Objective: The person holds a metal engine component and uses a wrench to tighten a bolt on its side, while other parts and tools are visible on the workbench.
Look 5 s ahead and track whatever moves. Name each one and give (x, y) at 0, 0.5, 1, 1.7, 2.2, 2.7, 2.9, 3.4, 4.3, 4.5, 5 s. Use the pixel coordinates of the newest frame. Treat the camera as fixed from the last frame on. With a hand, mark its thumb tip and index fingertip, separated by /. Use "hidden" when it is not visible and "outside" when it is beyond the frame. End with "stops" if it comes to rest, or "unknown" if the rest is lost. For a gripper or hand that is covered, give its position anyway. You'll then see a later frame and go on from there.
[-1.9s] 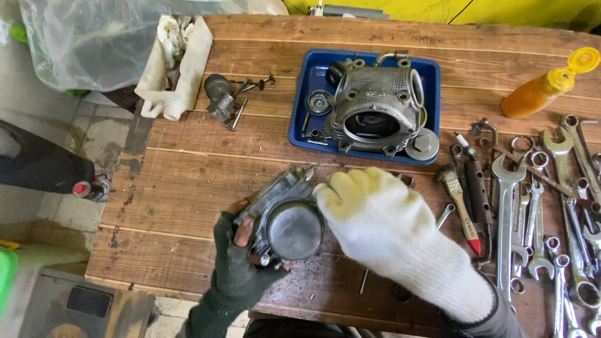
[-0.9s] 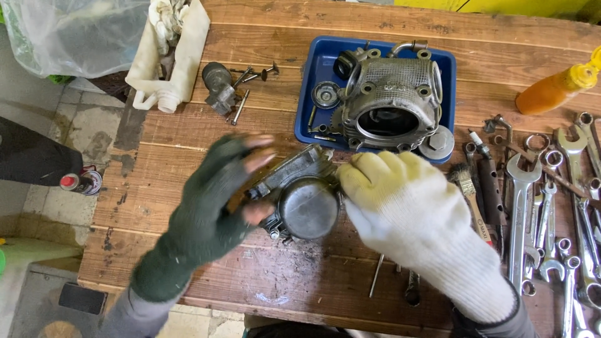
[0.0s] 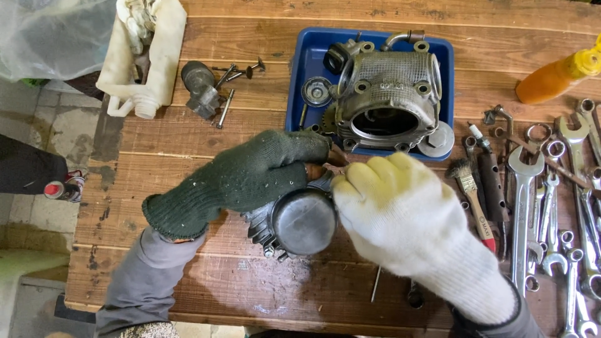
right hand: (350, 188)/(354, 198) (345, 182)/(348, 184) (345, 183)/(363, 201) (342, 175)/(357, 184) (347, 179)/(352, 189) (349, 191)/(356, 187) (351, 189)/(354, 185) (357, 185)/(357, 187) (344, 193)/(349, 184) (356, 189)/(349, 186) (350, 185)/(362, 196)

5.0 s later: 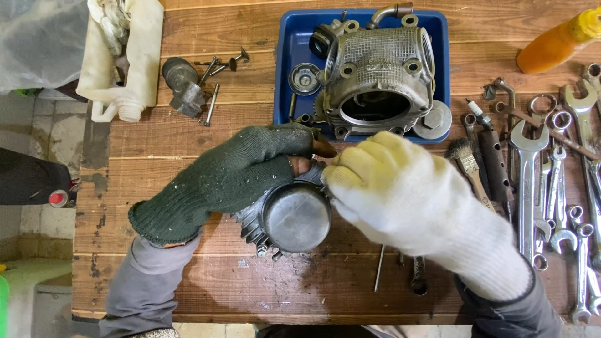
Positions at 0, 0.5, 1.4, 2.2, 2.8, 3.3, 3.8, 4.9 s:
left hand: (312, 163)/(341, 146) (310, 163)/(339, 146) (311, 166)/(339, 147) (311, 165)/(340, 147) (311, 166)/(337, 158) (312, 163)/(338, 152) (312, 165)/(343, 150) (312, 163)/(337, 153)
right hand: (332, 176)/(345, 187) (330, 183)/(332, 180) (331, 186)/(329, 180) (339, 174)/(347, 186) (341, 183)/(354, 202) (352, 195)/(358, 188) (337, 182)/(340, 188) unknown

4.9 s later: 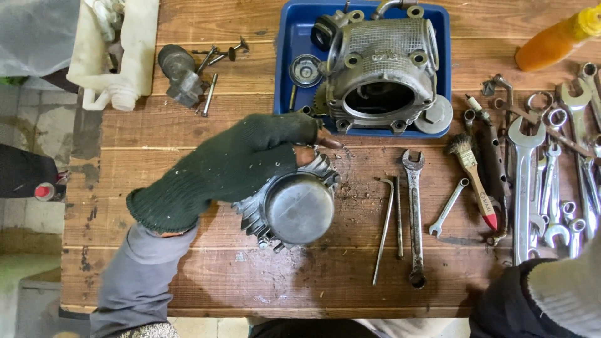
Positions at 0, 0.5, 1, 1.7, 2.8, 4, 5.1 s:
finned metal engine component with round cap: (289, 200) (277, 212) (279, 215) (288, 205) (305, 211) (306, 213) (310, 213)
small silver combination wrench: (449, 207) (449, 207) (444, 222) (440, 207) (407, 154) (380, 208) (393, 184)
left hand: (314, 151)/(339, 143) (297, 165)/(327, 158) (301, 169)/(330, 161) (311, 159)/(338, 153) (336, 231)/(354, 181) (332, 228)/(343, 208) (349, 233)/(353, 195)

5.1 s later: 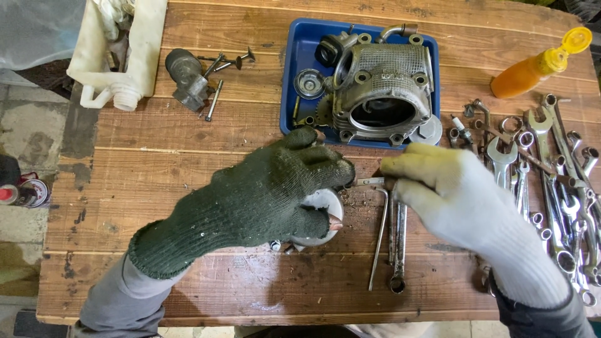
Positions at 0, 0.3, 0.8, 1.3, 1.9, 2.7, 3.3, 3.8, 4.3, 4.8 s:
small silver combination wrench: (377, 182) (374, 182) (380, 213) (376, 186) (356, 206) (374, 190) (364, 203) (381, 199) (371, 182) (367, 181)
left hand: (338, 224)/(343, 188) (337, 220)/(327, 196) (334, 216)/(330, 197) (330, 226)/(347, 172) (335, 217)/(328, 202) (338, 224)/(345, 179) (337, 218)/(335, 200) (332, 221)/(340, 198) (334, 225)/(340, 192) (334, 222)/(338, 191)
right hand: (396, 181)/(379, 164) (396, 183)/(376, 166) (390, 235)/(375, 212) (392, 193)/(377, 174) (366, 219)/(355, 224) (389, 194)/(377, 177) (378, 212)/(364, 206) (399, 208)/(386, 192) (387, 181)/(371, 183) (387, 178)/(370, 182)

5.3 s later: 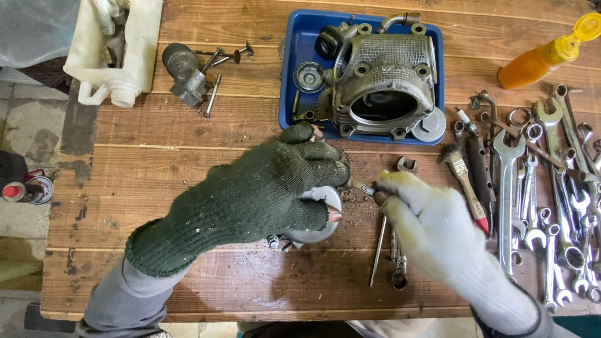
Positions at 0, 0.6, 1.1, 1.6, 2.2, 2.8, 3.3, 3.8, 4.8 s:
finned metal engine component with round cap: (301, 202) (303, 202) (304, 200) (304, 199) (298, 210) (298, 191) (286, 187) (293, 185) (292, 183)
small silver combination wrench: (369, 191) (393, 190) (376, 179) (373, 178) (397, 197) (348, 208) (332, 163) (354, 209) (348, 220)
left hand: (337, 220)/(341, 187) (331, 216)/(346, 182) (333, 218)/(349, 179) (337, 212)/(343, 183) (316, 209)/(345, 142) (290, 168)/(291, 135) (272, 200)/(232, 146) (323, 226)/(318, 190) (322, 213)/(332, 204)
right hand: (394, 198)/(377, 187) (415, 198)/(400, 174) (392, 180)/(373, 169) (393, 176)/(373, 162) (417, 211)/(399, 190) (361, 227)/(344, 217) (352, 179)/(335, 175) (373, 213)/(355, 204) (368, 237)/(357, 216)

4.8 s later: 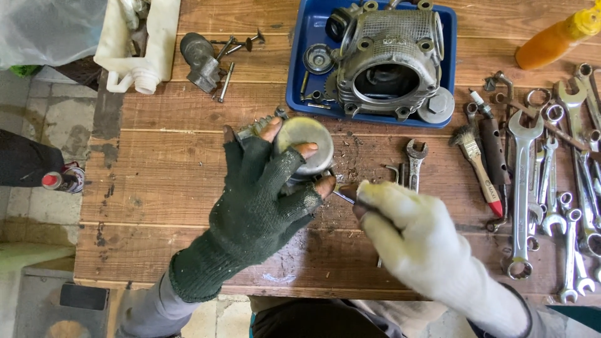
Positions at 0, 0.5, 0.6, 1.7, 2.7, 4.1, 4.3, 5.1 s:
small silver combination wrench: (349, 199) (319, 210) (313, 205) (365, 167) (361, 183) (336, 156) (343, 151) (353, 164)
left hand: (321, 190)/(330, 180) (314, 206)/(304, 157) (313, 203)/(283, 152) (327, 193)/(317, 153) (331, 183)/(334, 178) (337, 197)/(303, 154) (332, 195)/(309, 157) (329, 187)/(330, 182)
right hand: (368, 216)/(358, 195) (300, 255)/(298, 246) (287, 237)/(288, 235) (408, 164)/(397, 150) (398, 196)/(396, 204) (322, 101)/(320, 109) (350, 92)/(349, 108) (379, 140)/(371, 123)

